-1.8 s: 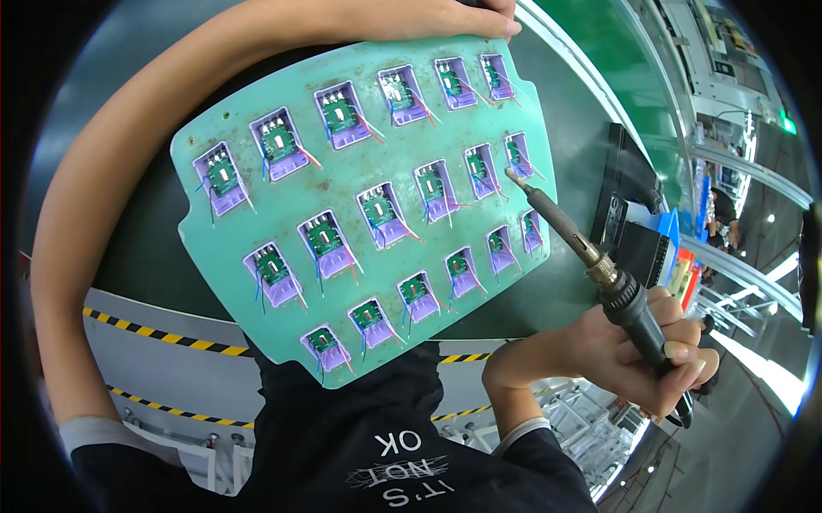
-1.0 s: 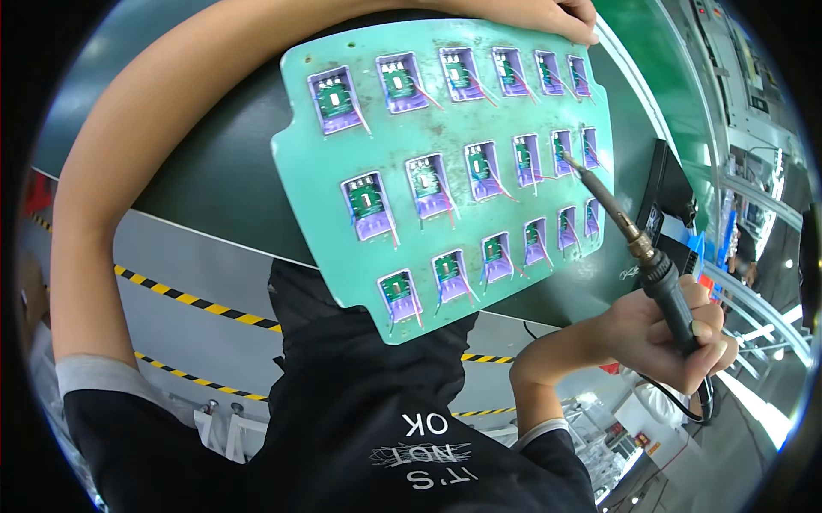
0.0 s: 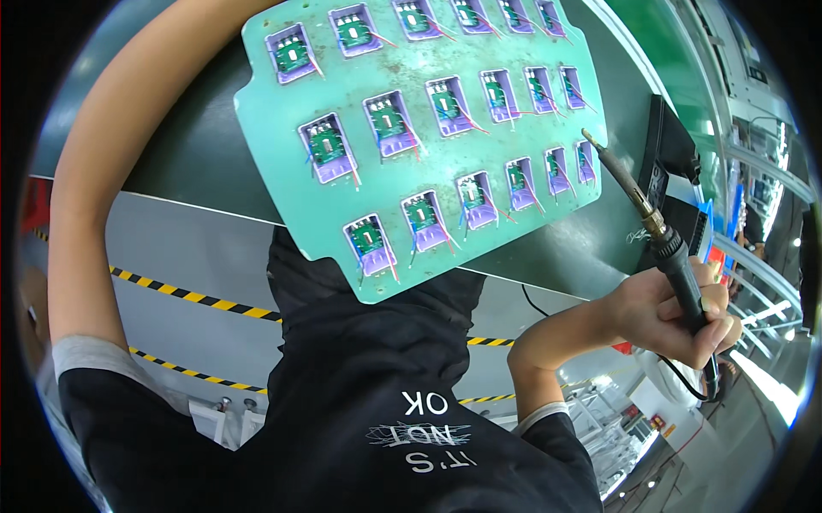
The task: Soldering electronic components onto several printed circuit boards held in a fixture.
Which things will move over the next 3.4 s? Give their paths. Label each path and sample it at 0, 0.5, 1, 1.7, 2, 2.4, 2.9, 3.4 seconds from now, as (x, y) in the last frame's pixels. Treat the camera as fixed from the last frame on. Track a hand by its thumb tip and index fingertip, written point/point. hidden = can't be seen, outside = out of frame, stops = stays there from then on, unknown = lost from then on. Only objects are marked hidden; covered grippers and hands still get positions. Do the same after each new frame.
black soldering iron: (668, 248) (670, 258) (651, 253) (671, 238) (648, 201) (604, 200) (589, 199) (660, 209)
mint green slotted fixture cover plate: (424, 118) (419, 115) (419, 113) (382, 99) (394, 103) (369, 112) stops
fixture base holding circuit boards: (424, 121) (419, 117) (419, 115) (382, 101) (394, 105) (369, 115) stops
right hand: (723, 324)/(698, 325) (714, 318)/(695, 319) (701, 319)/(693, 306) (734, 309)/(721, 285) (736, 259)/(718, 240) (707, 261)/(686, 246) (694, 263)/(676, 246) (744, 284)/(724, 263)

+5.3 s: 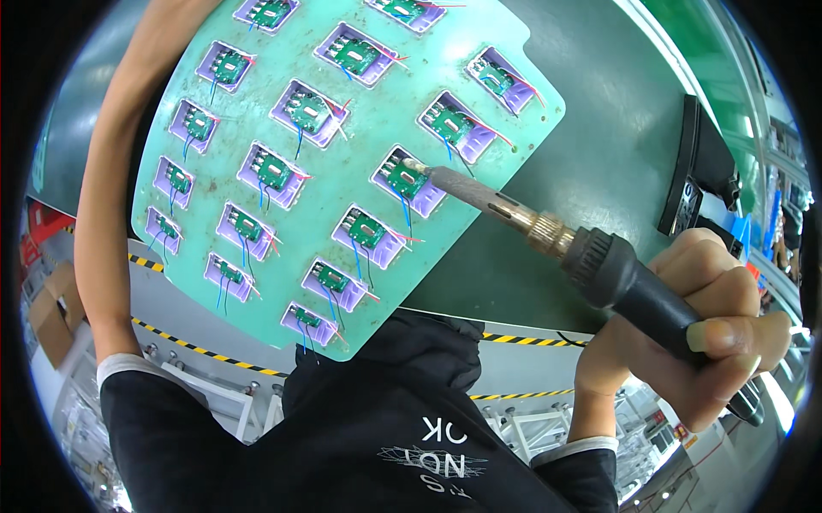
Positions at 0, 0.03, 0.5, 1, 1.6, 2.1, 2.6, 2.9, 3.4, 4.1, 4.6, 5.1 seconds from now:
black soldering iron: (598, 265) (592, 267) (570, 248) (568, 248) (582, 254) (589, 247) (747, 260) (737, 253) (712, 260) (714, 283) (607, 272) (600, 265)
mint green slotted fixture cover plate: (321, 145) (321, 145) (333, 149) (322, 150) (327, 149) (321, 147) (326, 159) (308, 166) (289, 178) (311, 169) (327, 167) (318, 169)
fixture base holding circuit boards: (321, 148) (321, 148) (333, 151) (323, 152) (327, 152) (321, 150) (326, 159) (308, 166) (289, 178) (311, 169) (327, 167) (318, 169)
right hand: (716, 393)/(702, 336) (713, 389)/(699, 337) (693, 356)/(680, 327) (690, 352)/(682, 322) (701, 362)/(690, 327) (723, 360)/(700, 323) (785, 337)/(773, 323) (783, 325)/(772, 307) (766, 341)/(754, 318) (764, 375)/(753, 344) (707, 396)/(687, 345) (705, 408)/(682, 339)

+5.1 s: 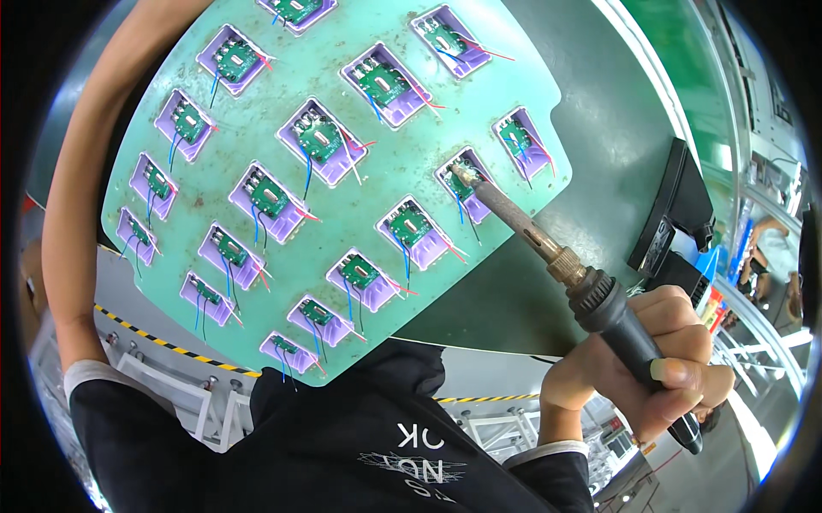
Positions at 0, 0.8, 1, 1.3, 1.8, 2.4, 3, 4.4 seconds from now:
black soldering iron: (596, 300) (672, 320) (689, 306) (674, 295) (637, 266) (628, 260) (703, 295) (692, 320)
mint green slotted fixture cover plate: (308, 174) (305, 174) (301, 175) (297, 168) (293, 168) (294, 169) (298, 169) (284, 180)
fixture base holding circuit boards: (308, 174) (305, 174) (301, 175) (297, 168) (293, 168) (294, 169) (298, 169) (284, 183)
right hand: (684, 428)/(666, 371) (719, 422)/(709, 383) (737, 398)/(724, 371) (736, 391)/(720, 365) (719, 351)/(694, 348) (714, 349)/(692, 343) (744, 385)/(730, 360) (742, 381)/(724, 367)

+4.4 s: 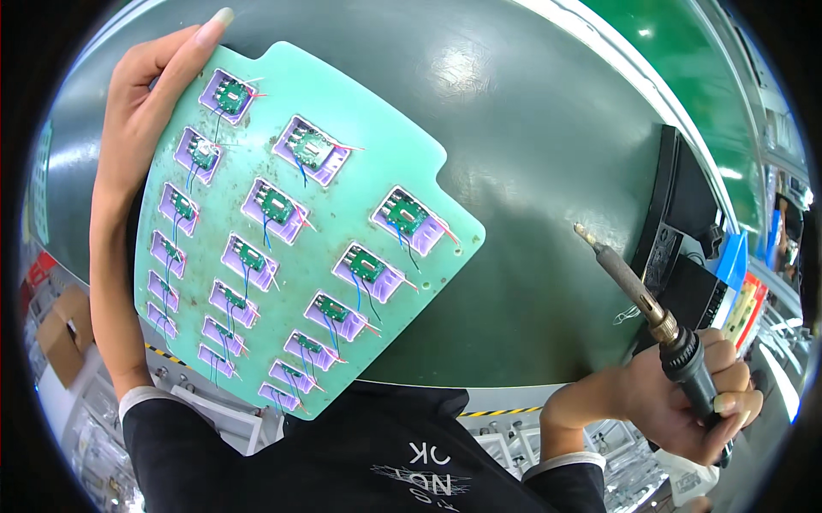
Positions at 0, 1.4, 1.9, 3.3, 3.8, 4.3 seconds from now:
black soldering iron: (679, 353) (714, 263) (709, 270) (626, 281) (683, 294) (746, 302)
mint green slotted fixture cover plate: (267, 259) (297, 255) (324, 236) (303, 242) (305, 238) (317, 202)
fixture base holding circuit boards: (267, 262) (299, 254) (324, 238) (303, 242) (305, 238) (317, 205)
left hand: (208, 40)/(227, 64) outside/(211, 51) outside/(232, 47) outside/(224, 59) outside/(229, 61) outside/(198, 54)
right hand: (735, 428)/(715, 410) (772, 332)/(744, 343) (766, 334)/(737, 335) (711, 397)/(707, 361) (751, 392)/(733, 370) (763, 373)/(737, 371)

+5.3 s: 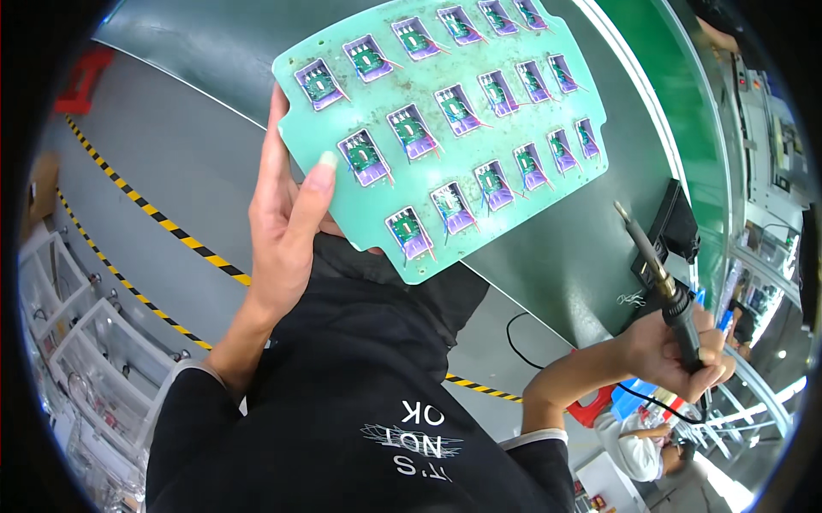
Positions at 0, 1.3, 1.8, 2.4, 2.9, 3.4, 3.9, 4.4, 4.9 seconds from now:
black soldering iron: (676, 305) (706, 311) (708, 310) (708, 309) (713, 304) (638, 325) (689, 289) (710, 277) (721, 284)
mint green slotted fixture cover plate: (452, 118) (471, 118) (462, 126) (451, 130) (457, 144) (454, 151) (476, 151) stops
fixture base holding circuit boards: (455, 118) (471, 118) (465, 126) (451, 132) (457, 146) (454, 153) (476, 153) stops
left hand: (321, 161)/(294, 100) (330, 141)/(308, 89) (330, 163)/(303, 108) (336, 168)/(307, 102) (333, 178)/(308, 118) (335, 195)/(308, 137) (375, 202)/(323, 135) (359, 223)/(303, 150) (358, 238)/(305, 167)
right hand: (716, 372)/(700, 357) (721, 359)/(699, 352) (724, 351)/(698, 348) (722, 345)/(699, 349) (734, 343)/(710, 349) (697, 390)/(686, 358) (733, 342)/(713, 335) (742, 322)/(722, 326) (745, 328)/(724, 332)

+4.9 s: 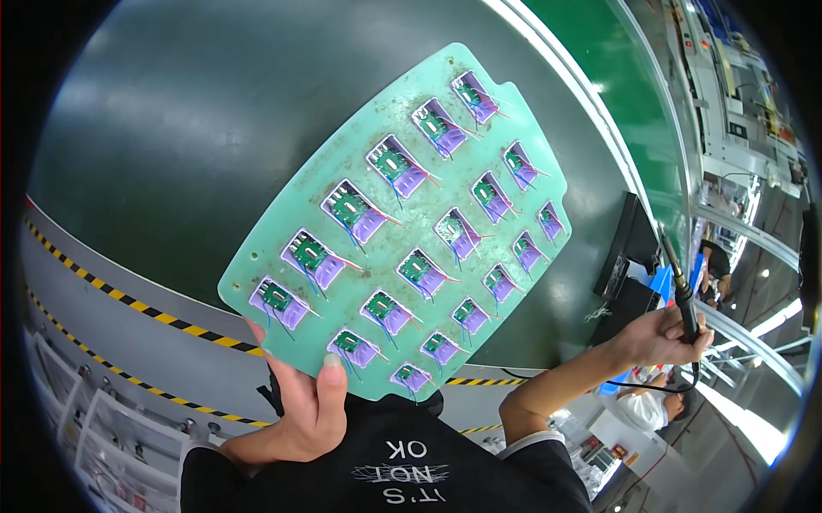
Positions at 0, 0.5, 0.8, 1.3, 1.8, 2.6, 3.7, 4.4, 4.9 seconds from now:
black soldering iron: (683, 295) (684, 292) (685, 290) (688, 304) (690, 323) (680, 286) (624, 373) (626, 373) (628, 387)
mint green slotted fixture cover plate: (421, 244) (428, 240) (430, 241) (492, 200) (563, 177) (607, 158) (643, 117) (642, 124) (678, 140)
fixture base holding circuit boards: (424, 246) (430, 243) (432, 244) (495, 203) (588, 207) (627, 196) (648, 141) (647, 143) (642, 168)
left hand: (333, 367)/(259, 300) (327, 363)/(267, 296) (344, 359)/(265, 296) (424, 321)/(344, 245) (536, 313)/(500, 221) (577, 219)/(556, 144) (624, 128)/(603, 132) (616, 118)/(604, 143) (673, 138)/(656, 130)
right hand: (710, 334)/(688, 340) (712, 333)/(687, 338) (712, 331)/(688, 337) (705, 341)/(689, 343) (688, 329)/(686, 336) (688, 285)/(679, 280) (630, 376)/(623, 364) (631, 374)/(625, 362) (636, 386)/(631, 378)

